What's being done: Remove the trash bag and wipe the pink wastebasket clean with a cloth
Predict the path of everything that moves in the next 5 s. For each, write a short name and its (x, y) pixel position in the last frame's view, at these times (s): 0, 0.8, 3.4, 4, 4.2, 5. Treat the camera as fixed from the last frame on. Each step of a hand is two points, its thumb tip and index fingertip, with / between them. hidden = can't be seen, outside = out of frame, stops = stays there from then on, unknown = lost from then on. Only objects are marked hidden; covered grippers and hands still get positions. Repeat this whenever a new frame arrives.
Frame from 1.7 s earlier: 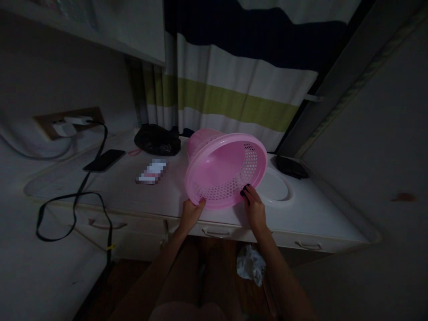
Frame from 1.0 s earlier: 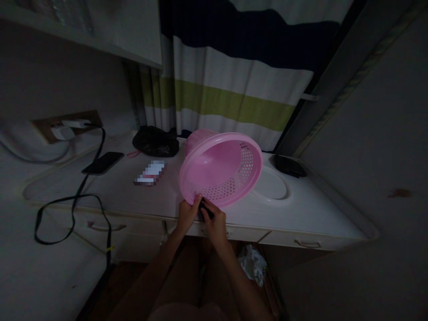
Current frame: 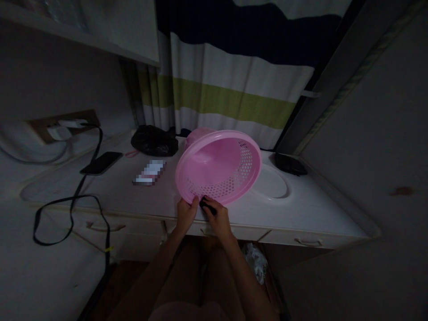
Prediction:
pink plastic wastebasket: (217, 166) (223, 167) hidden (221, 169) (220, 168) (229, 167)
small dark cloth: (206, 204) (243, 190) (216, 207) (224, 206) (206, 210) (220, 203)
right hand: (206, 207)/(203, 200) (242, 195)/(238, 189) (216, 209)/(212, 202) (222, 205)/(221, 202) (204, 207)/(203, 203) (220, 203)/(218, 199)

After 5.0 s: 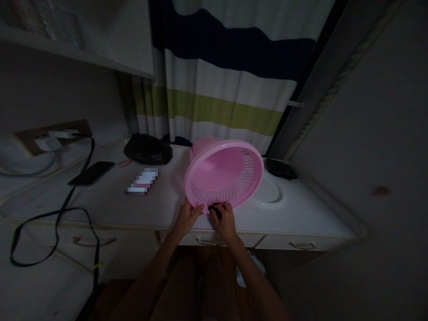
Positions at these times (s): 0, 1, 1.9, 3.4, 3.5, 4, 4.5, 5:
small dark cloth: (215, 210) (206, 208) (228, 204) (242, 193) (243, 191) (225, 207) (225, 207) (209, 211)
left hand: (201, 203)/(197, 195) (201, 204)/(202, 201) (202, 204)/(203, 202) (201, 205)/(202, 204) (201, 205)/(202, 205) (200, 204)/(201, 207) (201, 206)/(201, 209) (203, 206)/(199, 200)
right hand: (215, 210)/(213, 206) (208, 208)/(207, 206) (225, 205)/(227, 201) (244, 200)/(237, 194) (246, 198)/(240, 192) (228, 211)/(222, 204) (228, 211)/(223, 203) (211, 214)/(207, 206)

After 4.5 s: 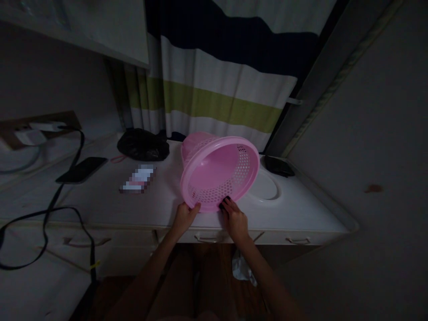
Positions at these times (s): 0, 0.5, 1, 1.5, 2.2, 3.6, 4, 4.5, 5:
small dark cloth: (224, 204) (208, 209) (220, 204) (226, 199) (217, 203) (201, 207) (218, 203) (206, 204) (205, 207)
left hand: (200, 204)/(200, 206) (202, 204)/(197, 197) (196, 195)/(191, 192) (198, 202)/(197, 196) stops
right hand: (226, 208)/(222, 201) (210, 212)/(205, 204) (221, 207)/(216, 201) (225, 204)/(220, 198) (219, 207)/(214, 200) (202, 210)/(198, 203) (219, 206)/(214, 201) (204, 204)/(206, 198) (205, 202)/(204, 200)

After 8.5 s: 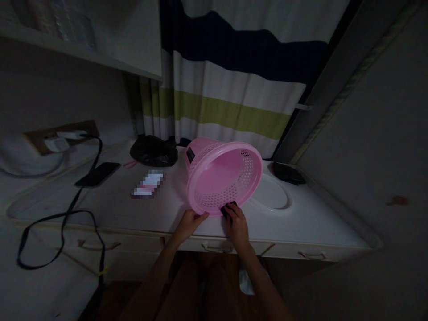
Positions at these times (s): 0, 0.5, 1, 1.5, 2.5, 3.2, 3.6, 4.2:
small dark cloth: (226, 210) (211, 215) (225, 212) (212, 216) (215, 216) (225, 210) (215, 216) (223, 213)
left hand: (208, 214)/(208, 217) (209, 215)/(206, 221) (209, 215)/(207, 220) (208, 217)/(207, 221) (198, 208)/(209, 217) (201, 208)/(211, 216) (199, 208)/(208, 216) (208, 214)/(208, 217)
right hand: (229, 216)/(221, 207) (213, 217)/(207, 208) (229, 216)/(222, 207) (216, 218)/(210, 209) (218, 217)/(213, 210) (226, 211)/(221, 205) (218, 217)/(213, 208) (225, 217)/(219, 209)

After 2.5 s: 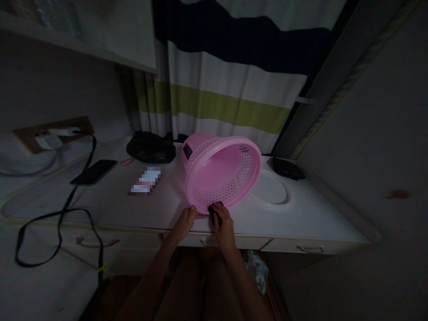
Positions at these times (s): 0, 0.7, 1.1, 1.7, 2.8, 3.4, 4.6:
small dark cloth: (213, 212) (223, 206) (214, 212) (222, 209) (209, 217) (211, 213) (228, 206)
left hand: (197, 204)/(208, 213) (199, 205)/(210, 212) (197, 204)/(207, 212) (206, 210)/(207, 213) stops
right hand: (217, 214)/(211, 206) (225, 207)/(220, 201) (217, 213)/(211, 205) (224, 213)/(218, 205) (212, 219)/(207, 206) (215, 216)/(209, 204) (230, 211)/(223, 201)

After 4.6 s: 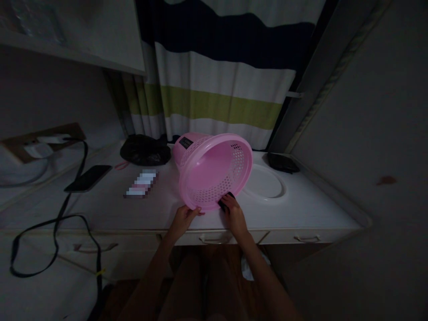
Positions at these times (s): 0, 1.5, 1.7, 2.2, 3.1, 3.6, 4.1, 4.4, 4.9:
small dark cloth: (224, 202) (208, 212) (220, 205) (210, 212) (218, 208) (223, 203) (218, 206) (229, 195) (216, 201)
left hand: (201, 208)/(202, 212) (200, 207)/(201, 210) (200, 208)/(200, 214) (200, 208)/(201, 212) (199, 208)/(201, 214) (192, 201)/(192, 209) (204, 205)/(203, 204) stops
right hand: (226, 207)/(218, 198) (209, 214)/(203, 206) (222, 209)/(215, 201) (213, 213)/(205, 208) (221, 212)/(213, 205) (226, 208)/(220, 200) (223, 209)/(215, 201) (232, 202)/(224, 194) (220, 205)/(215, 195)

